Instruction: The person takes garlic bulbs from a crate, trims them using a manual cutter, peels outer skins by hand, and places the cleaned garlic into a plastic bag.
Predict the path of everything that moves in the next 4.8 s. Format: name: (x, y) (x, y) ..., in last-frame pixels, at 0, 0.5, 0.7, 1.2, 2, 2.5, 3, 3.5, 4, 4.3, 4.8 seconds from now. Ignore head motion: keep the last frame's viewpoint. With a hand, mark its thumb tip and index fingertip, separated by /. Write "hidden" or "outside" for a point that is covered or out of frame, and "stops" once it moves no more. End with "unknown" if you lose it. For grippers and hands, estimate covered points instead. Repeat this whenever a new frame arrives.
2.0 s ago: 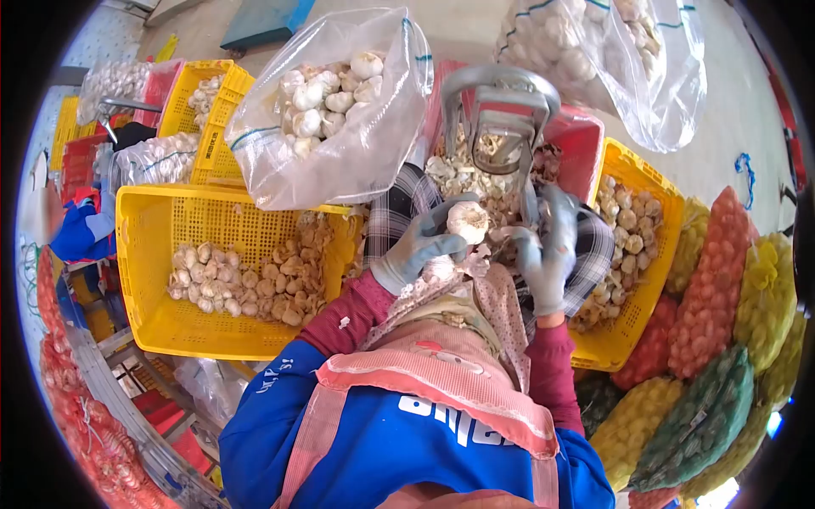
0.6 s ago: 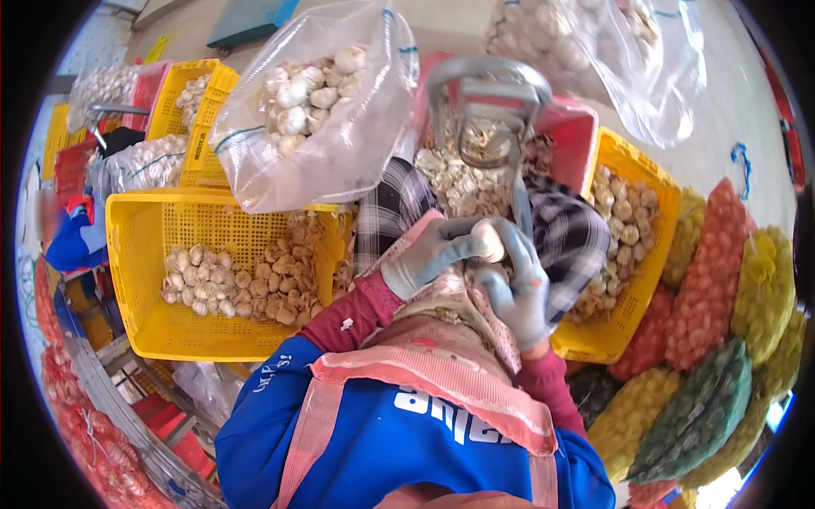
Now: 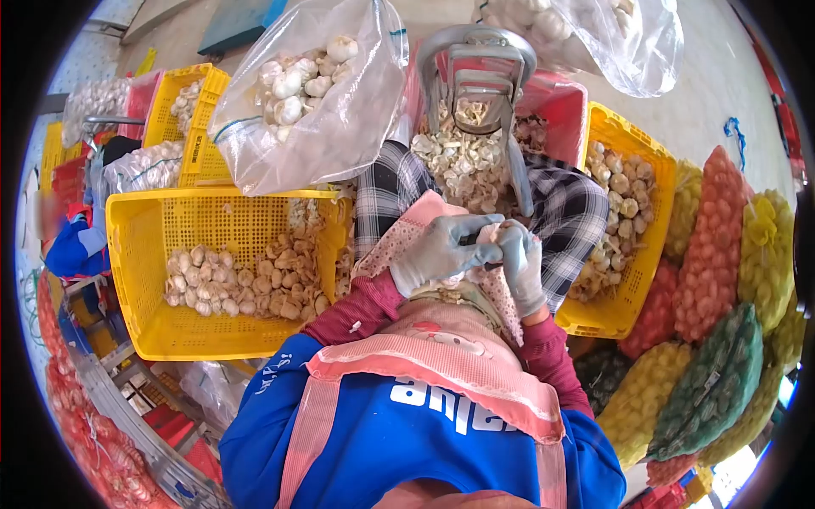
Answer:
white garlic bulb: (493, 238) (496, 257) (485, 243) (476, 241) (442, 229) (473, 208) (472, 159) (472, 158) (472, 160) (476, 161) (464, 182)
small garlic bulb: hidden (449, 291) (444, 285) (442, 284) hidden hidden hidden (452, 181) (450, 187) (449, 190) (440, 210)
metal cutter lever: (518, 176) (518, 176) (518, 176) (518, 176) (518, 176) (518, 176) (526, 179) (519, 167) (532, 170) (525, 160) (517, 173)
left hand: (500, 254)/(504, 219) (491, 270)/(497, 241) (481, 250)/(488, 230) (487, 256)/(487, 210) (443, 163)/(445, 151) (473, 227)/(470, 179) (482, 180)/(479, 148) (455, 151)/(480, 151) (447, 152)/(485, 159) (451, 148)/(486, 155) (447, 172)/(473, 175)
right hand: (506, 225)/(493, 237) (480, 244)/(477, 241) (500, 245)/(483, 252) (487, 231)/(487, 232) (468, 242)/(472, 203) (496, 217)/(493, 206) (531, 219)/(516, 221) (521, 209)/(508, 209) (548, 224)/(522, 234) (537, 221)/(519, 226) (525, 210)/(537, 175)

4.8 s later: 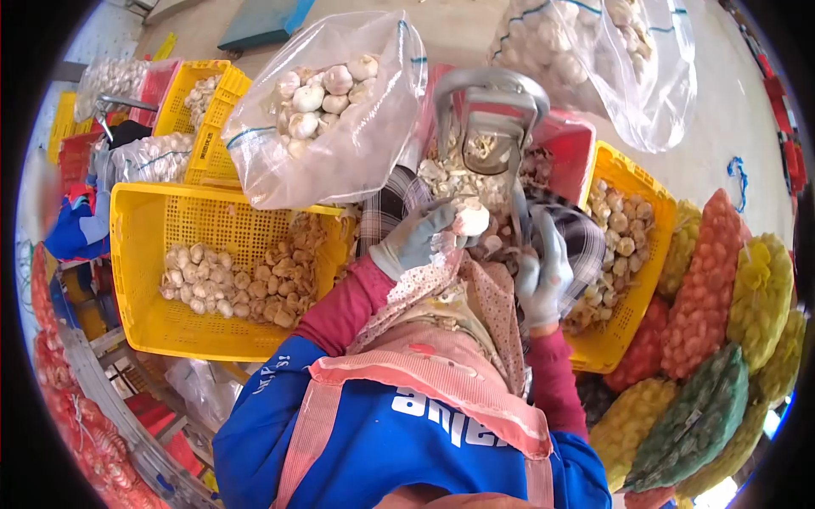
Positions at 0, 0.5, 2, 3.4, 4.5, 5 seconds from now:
white garlic bulb: (469, 218) (503, 260) (468, 247) hidden hidden hidden
small garlic bulb: (443, 242) (458, 251) hidden hidden hidden hidden
white garlic bulb: hidden hidden hidden hidden (489, 255) (476, 217)
left hand: (453, 207)/(477, 210) (469, 255)/(482, 220) (455, 244)/(471, 226) (309, 283)/(301, 268) (442, 262)/(450, 223) (473, 236)/(485, 207)
right hand: (524, 249)/(540, 216) (531, 254)/(491, 260) (487, 232)/(458, 232) (412, 233)/(411, 188) (484, 264)/(506, 250) (514, 238)/(521, 219)

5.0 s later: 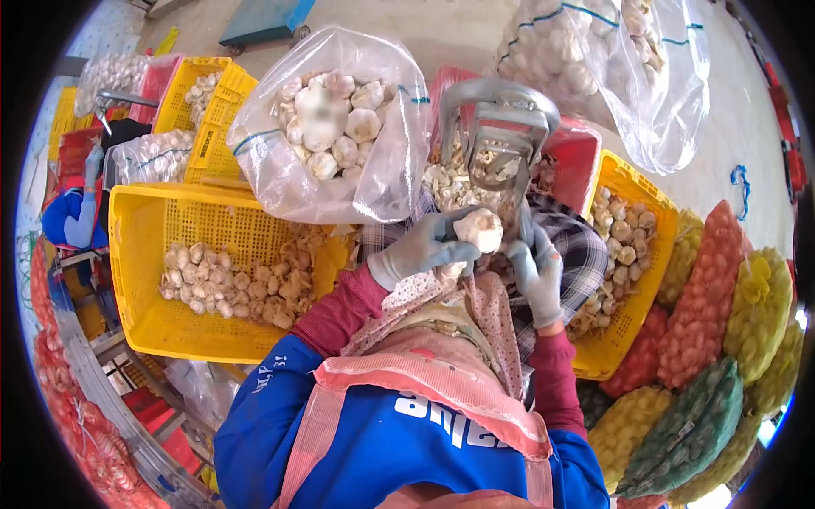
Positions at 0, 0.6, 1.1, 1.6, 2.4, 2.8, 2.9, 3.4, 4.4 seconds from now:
white garlic bulb: (479, 230) (479, 212) (476, 216) (521, 279) (464, 238) (480, 210) (478, 211) (493, 273) (498, 282)
small brownish garlic bulb: (451, 268) (441, 238) (439, 248) (440, 265) (431, 264) (445, 236) (443, 238) hidden hidden
metal cutter lever: (526, 223) (537, 235) (524, 217) (524, 224) (532, 226) (532, 209) (529, 199) (524, 230) (524, 230)
left hand: (475, 250)/(488, 219) (460, 214)/(496, 220) (459, 215)/(483, 233) (463, 241)/(467, 236) (461, 241)/(470, 242) (475, 216)/(490, 211) (475, 216)/(488, 209) (476, 284)/(492, 252) (491, 284)/(497, 265)
right hand: (516, 251)/(523, 232) (543, 284)/(517, 276) (522, 259)/(539, 225) (540, 275)/(521, 261) (526, 250)/(518, 235) (521, 246)/(514, 230) (514, 233)/(518, 211) (489, 289)/(491, 262) (511, 291)/(501, 271)

